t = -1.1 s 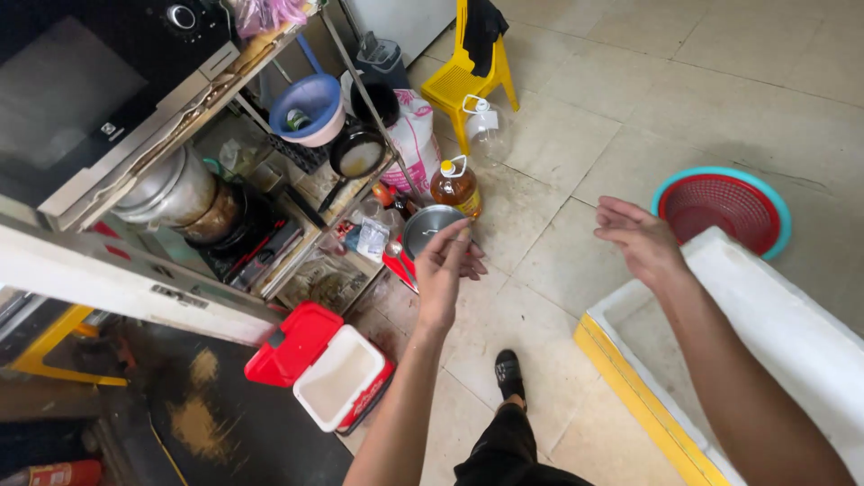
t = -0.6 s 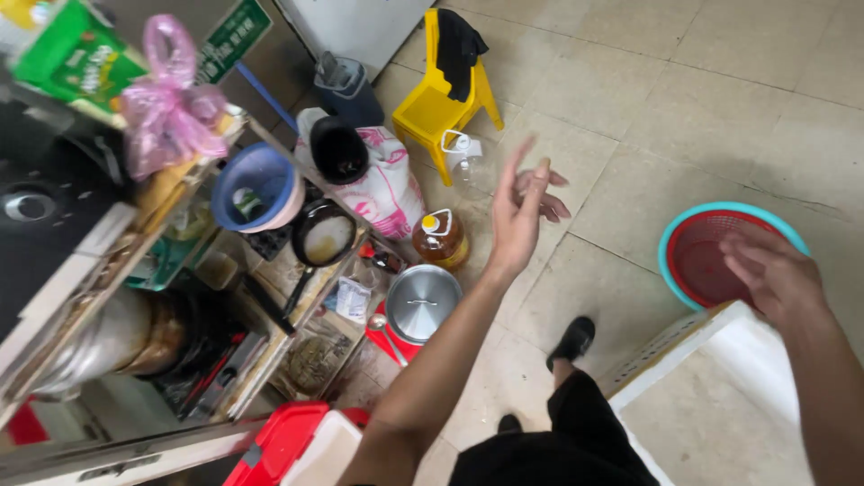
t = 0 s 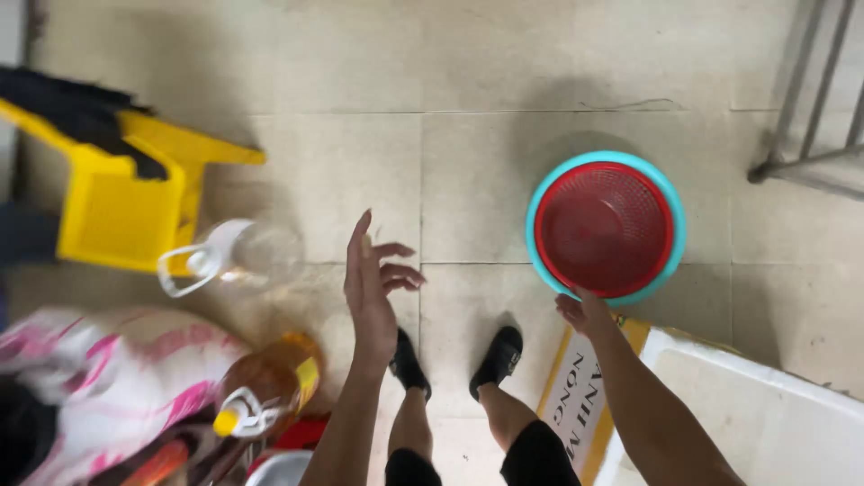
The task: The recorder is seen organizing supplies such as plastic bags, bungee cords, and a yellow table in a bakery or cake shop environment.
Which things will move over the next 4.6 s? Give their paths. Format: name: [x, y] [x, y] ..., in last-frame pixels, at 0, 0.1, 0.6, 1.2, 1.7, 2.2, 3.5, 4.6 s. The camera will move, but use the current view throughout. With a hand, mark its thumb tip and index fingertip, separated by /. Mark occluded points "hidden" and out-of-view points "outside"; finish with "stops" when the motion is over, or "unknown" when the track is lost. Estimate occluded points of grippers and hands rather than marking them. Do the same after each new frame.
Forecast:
red colander nested in turquoise basket: [605, 229] [605, 229] [611, 207] outside outside outside hidden hidden
left hand: [370, 252]/[374, 218] [403, 228]/[412, 207] [427, 234]/[435, 225] [212, 43]/[232, 85] outside outside outside outside
right hand: [576, 286]/[570, 288] [575, 283]/[569, 293] [592, 260]/[588, 262] [534, 4]/[526, 10] outside outside outside outside

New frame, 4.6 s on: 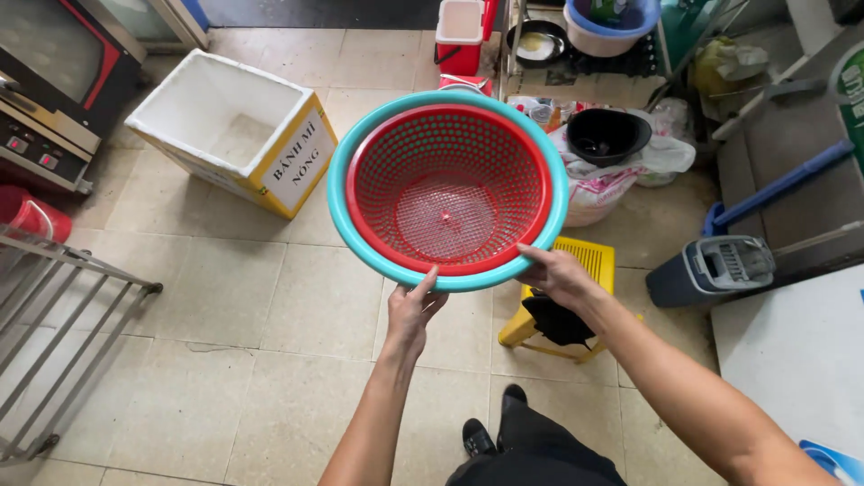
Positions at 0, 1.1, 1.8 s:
red colander nested in turquoise basket: [448, 189] [409, 192] [397, 163]
left hand: [433, 271]/[432, 271] [356, 228]/[373, 235] [386, 191]/[406, 213]
right hand: [525, 244]/[516, 251] [440, 246]/[443, 247] [488, 185]/[495, 199]

